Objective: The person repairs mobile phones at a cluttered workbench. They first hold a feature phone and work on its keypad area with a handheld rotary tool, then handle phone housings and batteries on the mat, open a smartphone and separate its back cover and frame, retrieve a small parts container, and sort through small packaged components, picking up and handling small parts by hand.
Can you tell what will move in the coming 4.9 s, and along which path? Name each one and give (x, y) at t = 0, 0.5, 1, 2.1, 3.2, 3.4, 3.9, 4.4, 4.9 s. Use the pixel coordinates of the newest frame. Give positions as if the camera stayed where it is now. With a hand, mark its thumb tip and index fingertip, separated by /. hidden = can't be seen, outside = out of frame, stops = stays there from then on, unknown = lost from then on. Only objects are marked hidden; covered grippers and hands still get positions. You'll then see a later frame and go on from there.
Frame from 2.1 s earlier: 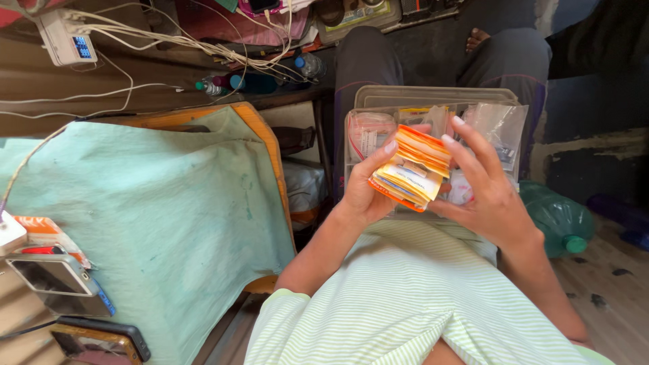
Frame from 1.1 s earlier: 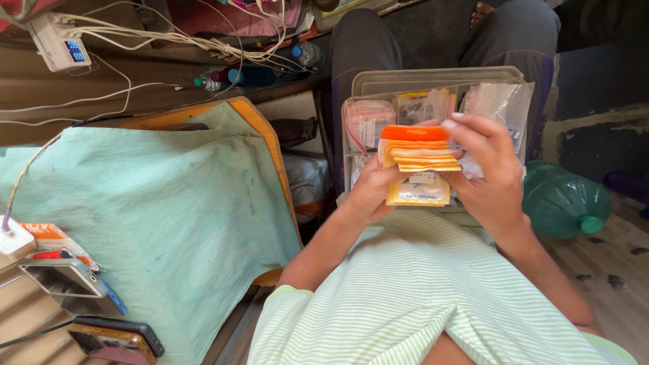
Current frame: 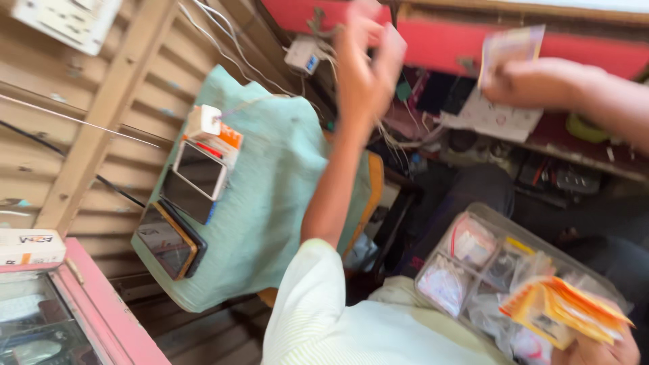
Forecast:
stack of orange and yellow parts packets: (563, 312) (563, 313) (558, 311) (506, 279) (501, 280) (500, 284) stops
right hand: (526, 152)/(514, 134) (481, 99)/(430, 78) (561, 234)/(572, 202) (542, 302)/(558, 296) (552, 319)/(576, 307) (546, 319)/(563, 311) (541, 318)/(559, 311) stops

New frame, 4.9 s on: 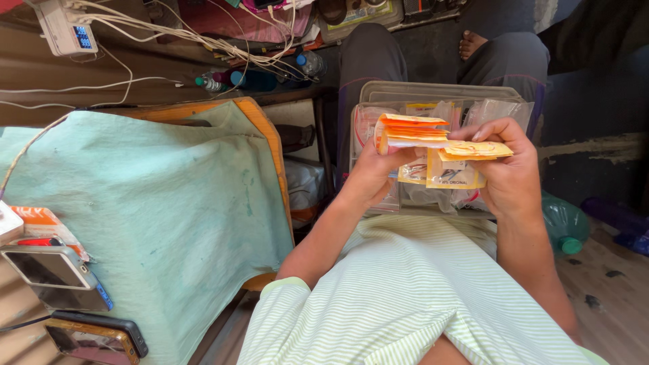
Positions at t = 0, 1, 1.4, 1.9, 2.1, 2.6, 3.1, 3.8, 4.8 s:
stack of orange and yellow parts packets: (424, 146) (396, 128) (400, 129) (435, 154) (428, 158) (398, 152) (394, 165) (436, 184) (431, 198)
yellow-edged clear parts packet: hidden (428, 157) (430, 153) (443, 137) (448, 133) (423, 124) (472, 158) (534, 168) (509, 144)
left hand: (415, 150)/(417, 130) (402, 147)/(402, 121) (405, 144)/(403, 122) (415, 155)/(421, 137) (420, 161)/(426, 134) (400, 155)/(411, 134) (378, 153)/(394, 140) (407, 188)/(427, 173) (444, 143)/(431, 112)
right hand: (465, 151)/(481, 138) (503, 146)/(515, 142) (479, 162)/(488, 149) (455, 155)/(465, 142) (450, 157)/(467, 140) (440, 160)/(439, 137) (487, 145)/(500, 144) (546, 150)/(565, 155) (521, 130)/(541, 123)

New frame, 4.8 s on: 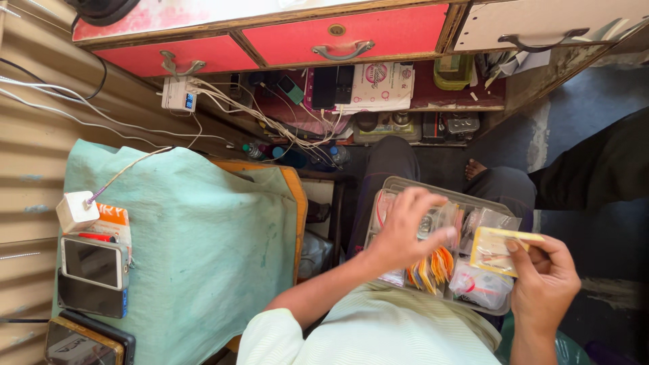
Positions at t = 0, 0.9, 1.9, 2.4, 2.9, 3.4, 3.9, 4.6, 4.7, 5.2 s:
yellow-edged clear parts packet: (502, 251) (437, 223) (429, 229) (434, 209) (464, 226) (456, 244) (455, 241) (448, 245) (448, 244) (438, 232)
left hand: (448, 237)/(439, 212) (438, 227)/(443, 227) (443, 243)/(432, 244) (452, 237)/(441, 237) (441, 253)/(429, 214) (434, 258)/(459, 222) (442, 267)/(439, 200) (434, 267)/(456, 225) (434, 266)/(457, 224) (434, 261)/(440, 214)
right hand: (512, 241)/(528, 239) (451, 244)/(460, 227) (451, 241)/(454, 236) (456, 243)/(452, 230) (472, 248)/(468, 239) (463, 259)/(461, 246) (470, 259)/(466, 245) (459, 260)/(455, 246) (459, 259)/(455, 244) (473, 245)/(475, 237)

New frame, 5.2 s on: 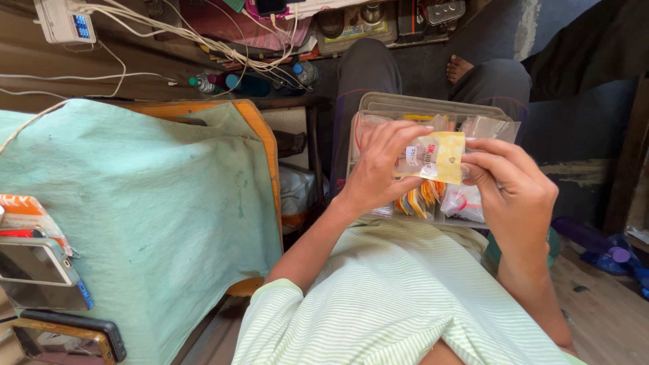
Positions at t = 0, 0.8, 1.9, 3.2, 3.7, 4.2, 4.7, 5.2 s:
yellow-edged clear parts packet: (431, 156) outside outside outside outside hidden hidden hidden
small thin flex cable: (463, 165) (448, 155) (446, 170) (484, 163) (463, 175) (452, 180) (450, 178) (448, 174)
small thin flex cable: hidden hidden hidden hidden (448, 175) (441, 179) (436, 174) (435, 170)
left hand: (423, 183)/(428, 129) outside (363, 109)/(377, 109) outside (428, 177)/(435, 164) (433, 182)/(430, 170) (425, 179)/(432, 161) (425, 172)/(438, 158)
right hand: (467, 160)/(469, 151) (461, 157)/(462, 149) (462, 172)/(462, 163) (503, 168)/(510, 158) (478, 177)/(488, 170) (469, 178)/(479, 175) (465, 177)/(473, 173) (455, 176)/(467, 172)

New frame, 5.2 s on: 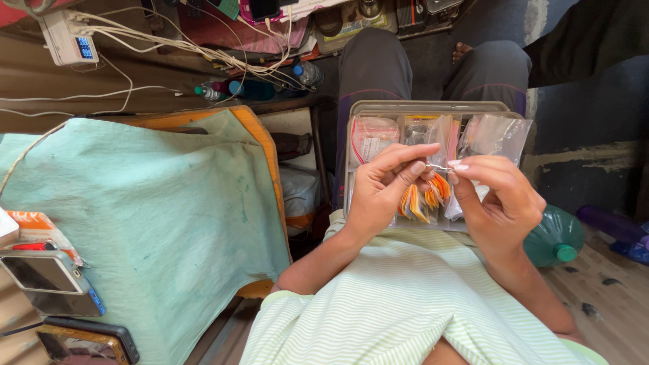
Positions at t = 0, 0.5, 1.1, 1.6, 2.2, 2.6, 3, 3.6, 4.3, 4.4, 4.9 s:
small thin flex cable: (444, 169) (443, 170) (440, 173) (445, 181) (446, 179) (448, 185) (453, 181) (447, 189) (446, 196) stops
small thin flex cable: (431, 165) (434, 168) (433, 174) (438, 182) (441, 180) (443, 186) (447, 183) (443, 190) stops
left hand: (420, 168)/(433, 152) (425, 172)/(434, 154) (426, 177)/(434, 162) (426, 183)/(433, 173) (429, 184)/(435, 171) (430, 189)/(437, 179) (430, 191)/(440, 176) (431, 193)/(441, 180) (427, 200)/(439, 188) stops
right hand: (452, 171)/(464, 166) (451, 169)/(463, 161) (438, 176)/(445, 168) (443, 181)/(457, 177) (443, 183)/(455, 176) (449, 192)/(457, 182) (460, 186)/(464, 175) (450, 190)/(458, 182) (445, 197)/(455, 186) stops

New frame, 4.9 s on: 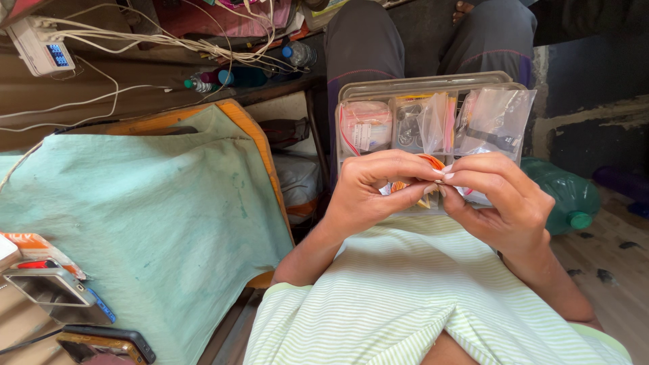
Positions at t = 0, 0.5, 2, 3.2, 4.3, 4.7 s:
small thin flex cable: (442, 181) (442, 179) (442, 184) (426, 157) (403, 96) (455, 89)
small thin flex cable: (438, 181) (438, 180) (437, 184) (415, 166) (382, 92) (439, 99)
left hand: (424, 188)/(437, 172) (423, 187)/(434, 171) (425, 191)/(437, 173) (410, 167)/(413, 153) (371, 98)/(365, 88) (437, 96)/(437, 78)
right hand: (440, 181)/(454, 174) (436, 180)/(453, 171) (439, 184)/(454, 175) (434, 159)/(431, 153) (419, 83)/(407, 69) (482, 92)/(480, 77)

